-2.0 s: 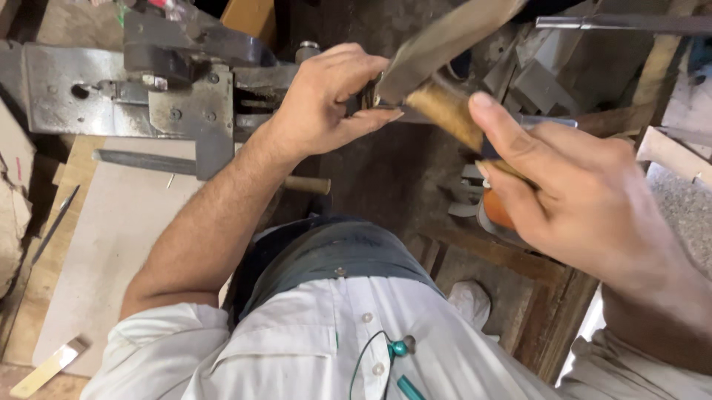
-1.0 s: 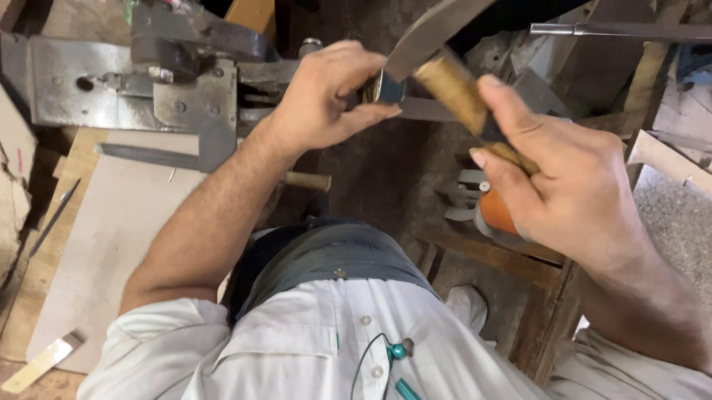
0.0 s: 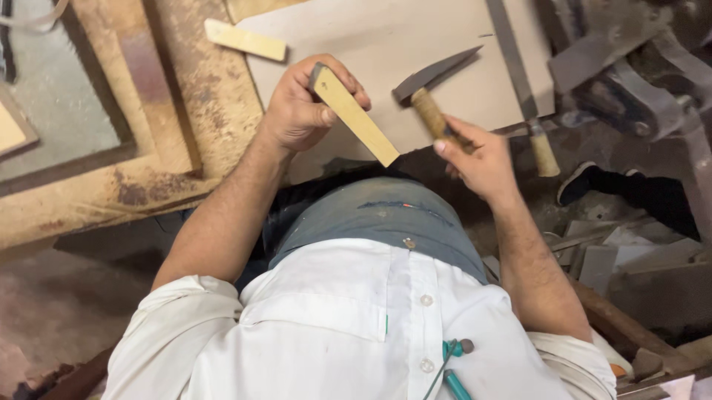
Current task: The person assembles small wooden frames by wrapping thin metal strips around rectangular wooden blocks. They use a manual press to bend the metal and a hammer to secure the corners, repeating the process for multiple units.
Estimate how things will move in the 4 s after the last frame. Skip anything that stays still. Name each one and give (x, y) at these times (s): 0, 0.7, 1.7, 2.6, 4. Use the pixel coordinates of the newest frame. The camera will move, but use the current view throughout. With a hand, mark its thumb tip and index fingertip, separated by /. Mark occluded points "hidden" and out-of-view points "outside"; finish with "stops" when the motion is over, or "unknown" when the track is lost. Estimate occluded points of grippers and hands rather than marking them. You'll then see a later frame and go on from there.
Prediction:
wooden-handled hammer: (429, 109) (434, 91) (597, 19) outside (440, 78)
bent blue metal strip: (343, 109) (364, 119) outside outside (401, 64)
yellow wooden block: (356, 117) (376, 125) hidden hidden (400, 75)
left hand: (336, 117)/(346, 86) (355, 132)/(374, 99) outside outside (382, 69)/(409, 54)
right hand: (437, 144)/(446, 114) (386, 154)/(405, 133) (542, 75)/(611, 19) (577, 15)/outside (410, 141)/(428, 98)

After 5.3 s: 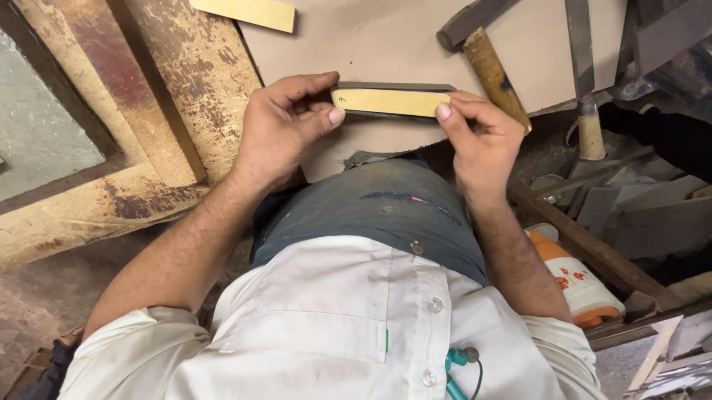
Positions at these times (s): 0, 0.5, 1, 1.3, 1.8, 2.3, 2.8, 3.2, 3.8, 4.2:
bent blue metal strip: (392, 88) (403, 93) (410, 94) (403, 93) (400, 102) outside outside outside outside outside
yellow wooden block: (390, 103) (401, 110) (409, 111) (401, 110) (338, 111) stops
metal press lever: outside outside outside outside outside outside (659, 256) (665, 277) (675, 285) (666, 280)
left hand: (339, 113)/(335, 78) (344, 117)/(347, 87) (349, 139)/(355, 91) (355, 126)/(353, 89) (367, 152)/(368, 103) (537, 71)/(568, 54) outside outside outside outside
right hand: (442, 110)/(448, 99) (459, 106)/(467, 98) (470, 105)/(501, 90) (456, 99)/(482, 88) (446, 102)/(445, 100) (702, 75)/outside (626, 243)/(651, 253) (626, 263)/(649, 264) (632, 258)/(643, 251) (627, 258)/(635, 246)

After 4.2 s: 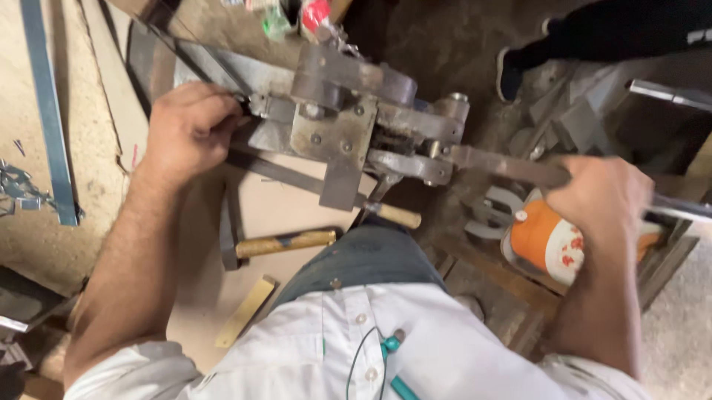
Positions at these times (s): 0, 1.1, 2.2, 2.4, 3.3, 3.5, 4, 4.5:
bent blue metal strip: (217, 76) (204, 80) (178, 285) (214, 308) (250, 280) (252, 278) (249, 254) (253, 251)
yellow wooden block: (245, 312) (245, 312) (245, 312) (232, 290) (257, 264) (260, 257) (257, 257) (263, 255)
metal press lever: (578, 181) (568, 173) (494, 140) stops
left hand: (238, 118)/(233, 112) (233, 121)/(226, 116) (189, 335)/(177, 335) (209, 354)/(202, 353) (233, 315)/(233, 310) (243, 307)/(219, 296) (249, 297)/(234, 282) (240, 286)/(237, 277)
right hand: (542, 187)/(546, 169) (542, 184)/(549, 162) (278, 270)/(267, 249) (267, 266)/(248, 251) (277, 248)/(260, 231) (285, 246)/(271, 220) (276, 246)/(268, 230) (278, 235)/(277, 231)

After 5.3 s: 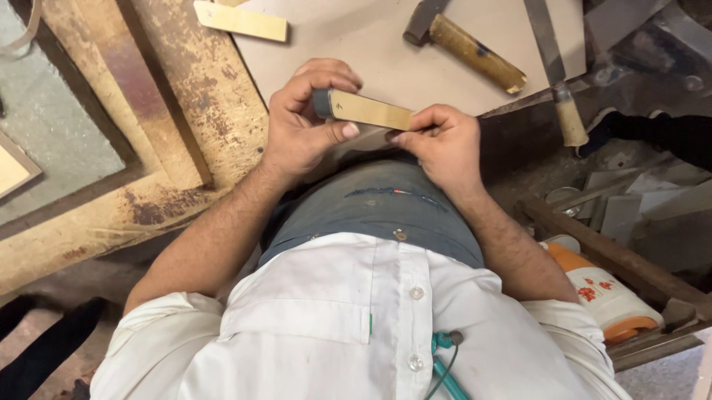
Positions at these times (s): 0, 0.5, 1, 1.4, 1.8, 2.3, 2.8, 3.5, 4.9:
wooden-handled hammer: (456, 41) (456, 62) (508, 168) (516, 233) (590, 267) outside outside (436, 124) (464, 69)
bent blue metal strip: (358, 110) (433, 69) outside outside outside outside outside (314, 88) (362, 108)
yellow wooden block: (372, 111) (417, 68) hidden hidden hidden (707, 120) (699, 116) (315, 78) (363, 120)
left hand: (360, 129)/(352, 89) (440, 98)/(445, 47) outside outside (687, 135)/outside (684, 148)/outside (672, 142)/outside (307, 88)/(272, 46) (320, 142)/(319, 124)
right hand: (397, 135)/(407, 128) (442, 95)/(457, 62) (477, 205)/(496, 163) (475, 261)/(502, 239) (540, 263)/(572, 254) (675, 249)/outside (709, 288)/outside (447, 166)/(444, 113) (400, 117)/(411, 100)

